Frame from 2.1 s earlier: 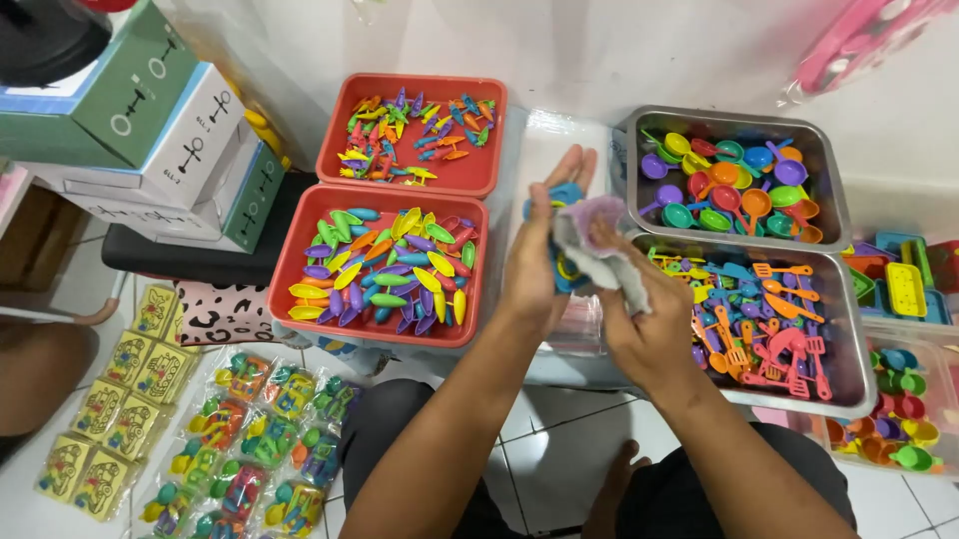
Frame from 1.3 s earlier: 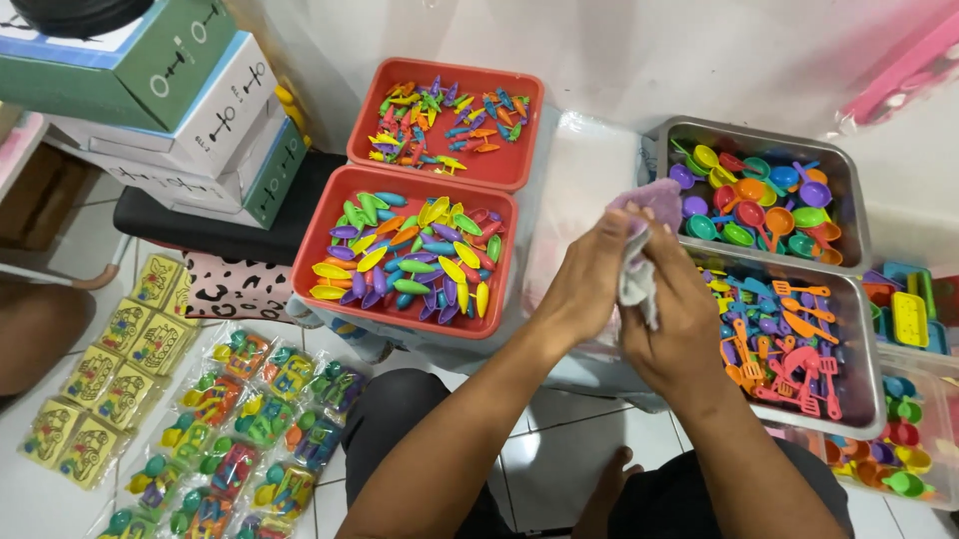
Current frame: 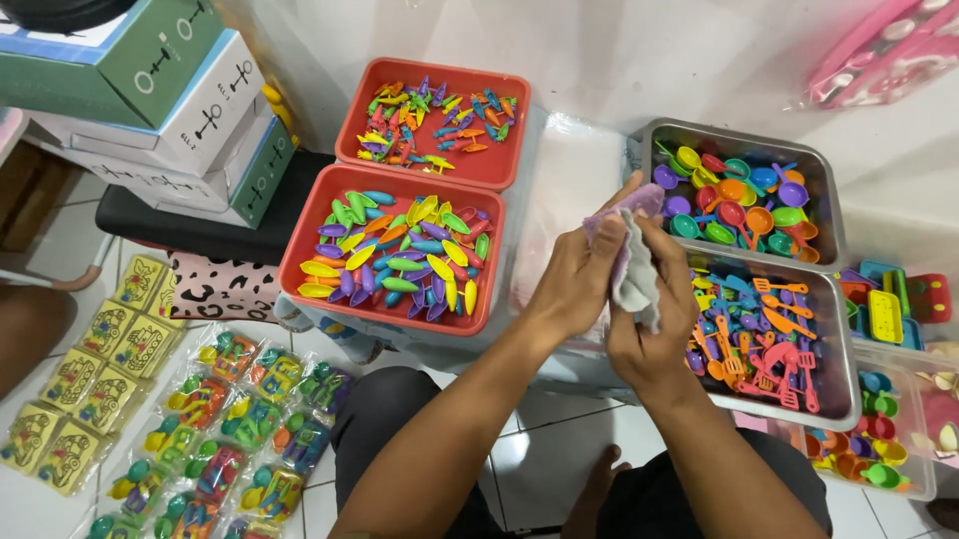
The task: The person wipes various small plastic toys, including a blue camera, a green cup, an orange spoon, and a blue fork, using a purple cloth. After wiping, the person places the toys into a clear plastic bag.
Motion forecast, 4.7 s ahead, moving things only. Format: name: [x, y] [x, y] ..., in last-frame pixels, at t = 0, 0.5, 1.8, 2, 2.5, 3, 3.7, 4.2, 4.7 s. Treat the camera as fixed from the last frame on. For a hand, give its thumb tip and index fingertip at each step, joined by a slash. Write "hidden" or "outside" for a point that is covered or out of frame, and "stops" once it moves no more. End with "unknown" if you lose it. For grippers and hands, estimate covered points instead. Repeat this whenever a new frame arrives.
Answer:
blue toy stove with yellow burners: hidden hidden [580, 208] [549, 210] [565, 217] [612, 236] [612, 222] [626, 224] [641, 216]
purple and grey cloth: [631, 252] [627, 254] [597, 261] [573, 271] [592, 254] [673, 258] [712, 249] [655, 255] [641, 274]
left hand: [625, 209]/[662, 226] [624, 233]/[626, 181] [551, 181]/[596, 160] [499, 172]/[561, 147] [515, 179]/[582, 166] [589, 185]/[603, 212] [586, 200]/[614, 190] [605, 208]/[626, 197] [613, 214]/[627, 201]
right hand: [618, 273]/[613, 236] [617, 265]/[614, 241] [598, 287]/[583, 263] [589, 302]/[558, 276] [603, 282]/[580, 246] [663, 258]/[662, 253] [710, 239]/[717, 228] [654, 244]/[649, 225] [644, 272]/[629, 248]

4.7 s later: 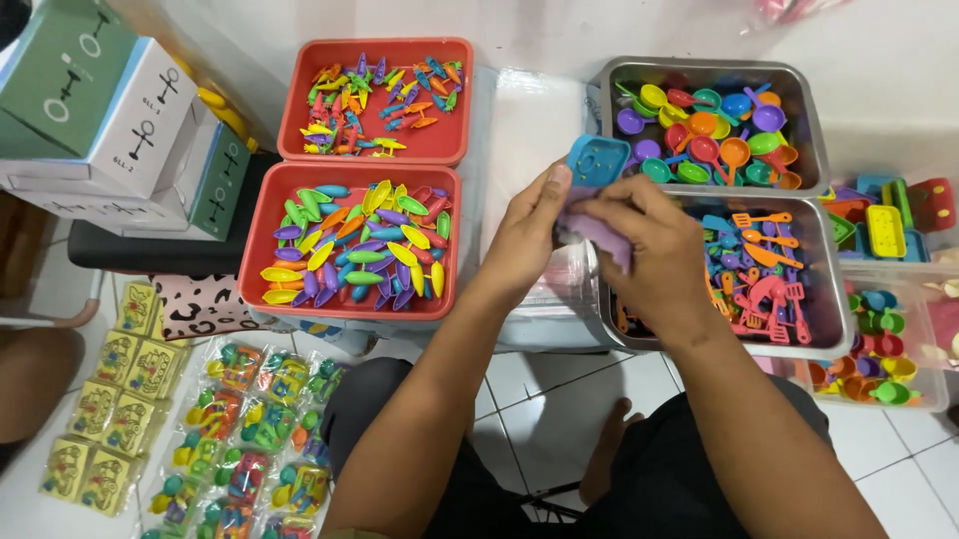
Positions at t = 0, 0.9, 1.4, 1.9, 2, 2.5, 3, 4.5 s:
blue toy stove with yellow burners: [593, 169] [604, 168] [606, 170] [585, 195] [591, 199] [589, 197] [573, 178] [594, 156]
purple and grey cloth: [595, 232] [605, 223] [635, 210] [678, 186] [657, 190] [637, 197] [643, 200] [593, 228]
left hand: [560, 172]/[579, 155] [574, 177]/[598, 164] [595, 194]/[607, 148] [558, 181]/[585, 162] [576, 185]/[607, 170] [572, 188]/[598, 168] [546, 163]/[573, 146] [558, 177]/[582, 144]
right hand: [599, 229]/[577, 207] [602, 200]/[592, 192] [619, 196]/[609, 179] [686, 171]/[675, 148] [655, 178]/[640, 160] [639, 199]/[617, 181] [645, 189]/[630, 164] [589, 231]/[570, 203]

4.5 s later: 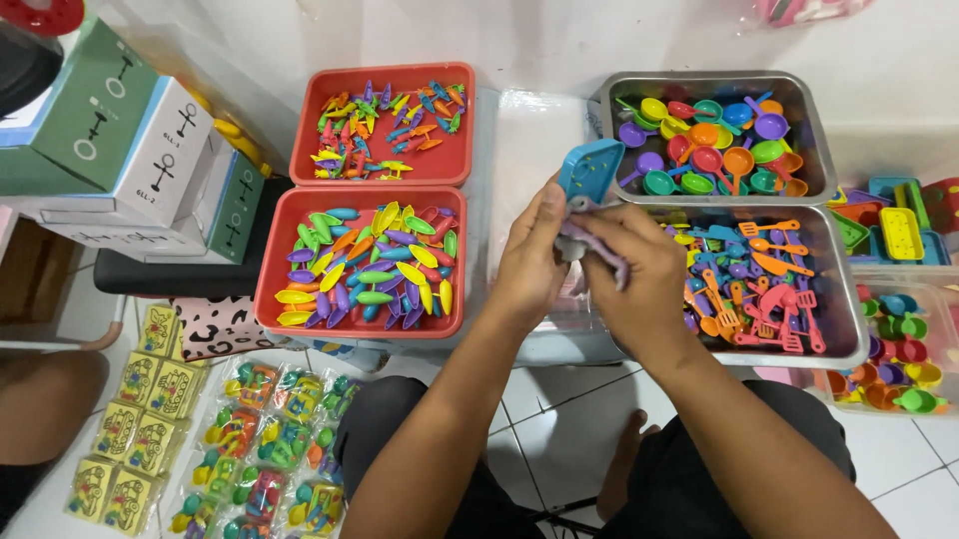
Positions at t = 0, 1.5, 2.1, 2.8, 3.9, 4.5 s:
blue toy stove with yellow burners: [589, 175] [572, 189] [580, 202] [593, 182] [541, 206] [568, 269]
purple and grey cloth: [590, 244] [596, 230] [626, 213] [593, 240] [668, 196] [587, 214]
left hand: [555, 196]/[578, 164] [543, 192]/[575, 175] [552, 189]/[588, 186] [562, 198]/[597, 191] [558, 195]/[540, 168] [556, 182]/[574, 201]
right hand: [587, 247]/[567, 221] [602, 219]/[591, 204] [637, 197]/[625, 181] [590, 228]/[575, 216] [734, 177]/[730, 157] [571, 237]/[552, 212]

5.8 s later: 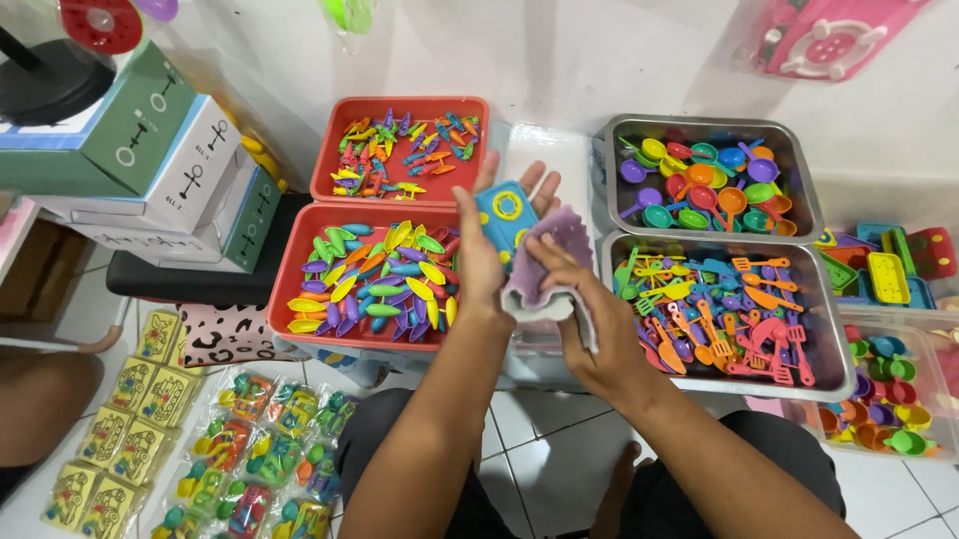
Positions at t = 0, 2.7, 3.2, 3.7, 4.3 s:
blue toy stove with yellow burners: [509, 220] [547, 250] [547, 250] [547, 250] hidden
purple and grey cloth: [548, 271] [736, 212] [739, 209] [713, 223] [634, 244]
right hand: [552, 293]/[542, 294] [731, 198]/[749, 193] [747, 209]/[759, 194] [699, 225]/[727, 206] [654, 258]/[664, 227]

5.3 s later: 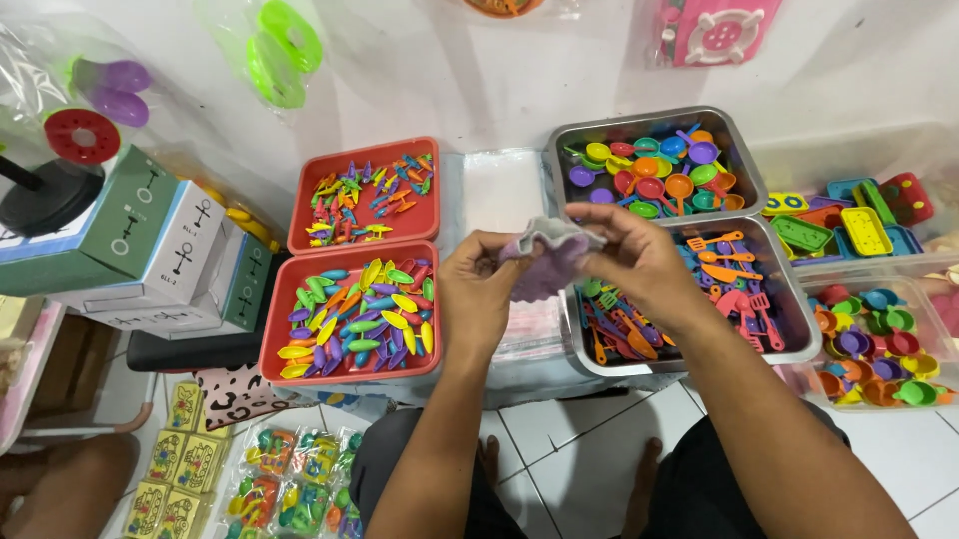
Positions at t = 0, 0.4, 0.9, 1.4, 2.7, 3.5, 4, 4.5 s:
purple and grey cloth: [548, 256] [553, 256] [545, 276] [559, 290] [488, 242] [476, 228] [459, 252] [459, 245]
small green toy cup: hidden hidden hidden hidden [904, 393] [724, 343] [569, 301] [472, 227]
left hand: [540, 254]/[528, 243] [541, 241]/[539, 231] [556, 259]/[526, 238] [561, 253]/[549, 274] [476, 232]/[474, 224] [461, 218]/[462, 211] [435, 234]/[468, 248] [437, 246]/[472, 235]
right hand: [574, 261]/[568, 209] [568, 265]/[572, 252] [563, 263]/[566, 253] [575, 246]/[585, 247] [912, 410]/[932, 401] [871, 329]/[880, 330] [573, 334]/[579, 281] [462, 245]/[469, 209]

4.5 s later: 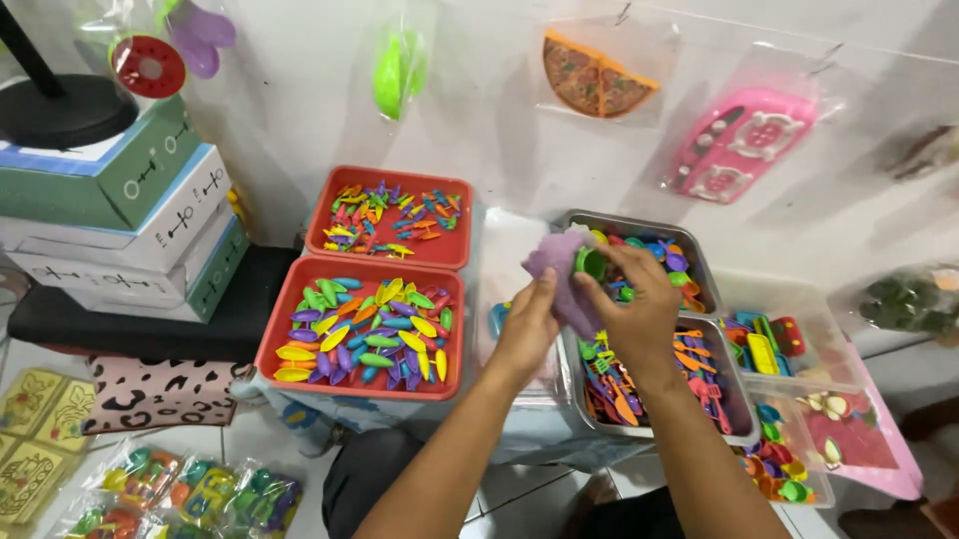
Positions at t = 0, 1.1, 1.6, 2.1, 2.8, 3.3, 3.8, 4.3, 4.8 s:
purple and grey cloth: [563, 275] [615, 301] [630, 307] [605, 336] [605, 302] [623, 321] [623, 330] [634, 330] [614, 305]
small green toy cup: [592, 264] [651, 290] [652, 293] [626, 310] [626, 290] [638, 289] [645, 294] hidden hidden
left hand: [545, 272]/[577, 270] [594, 287]/[616, 321] [587, 295]/[614, 305] [603, 317]/[603, 326] [603, 300]/[599, 288] [615, 300]/[620, 290] [606, 301]/[618, 293] [617, 318]/[629, 285] [608, 307]/[619, 303]
right hand: [577, 277]/[593, 247] [639, 301]/[669, 263] [646, 316]/[661, 266] [618, 331]/[620, 297] [633, 311]/[632, 281] [645, 305]/[648, 285] [652, 300]/[652, 283] [648, 309]/[643, 290] [645, 301]/[639, 289]

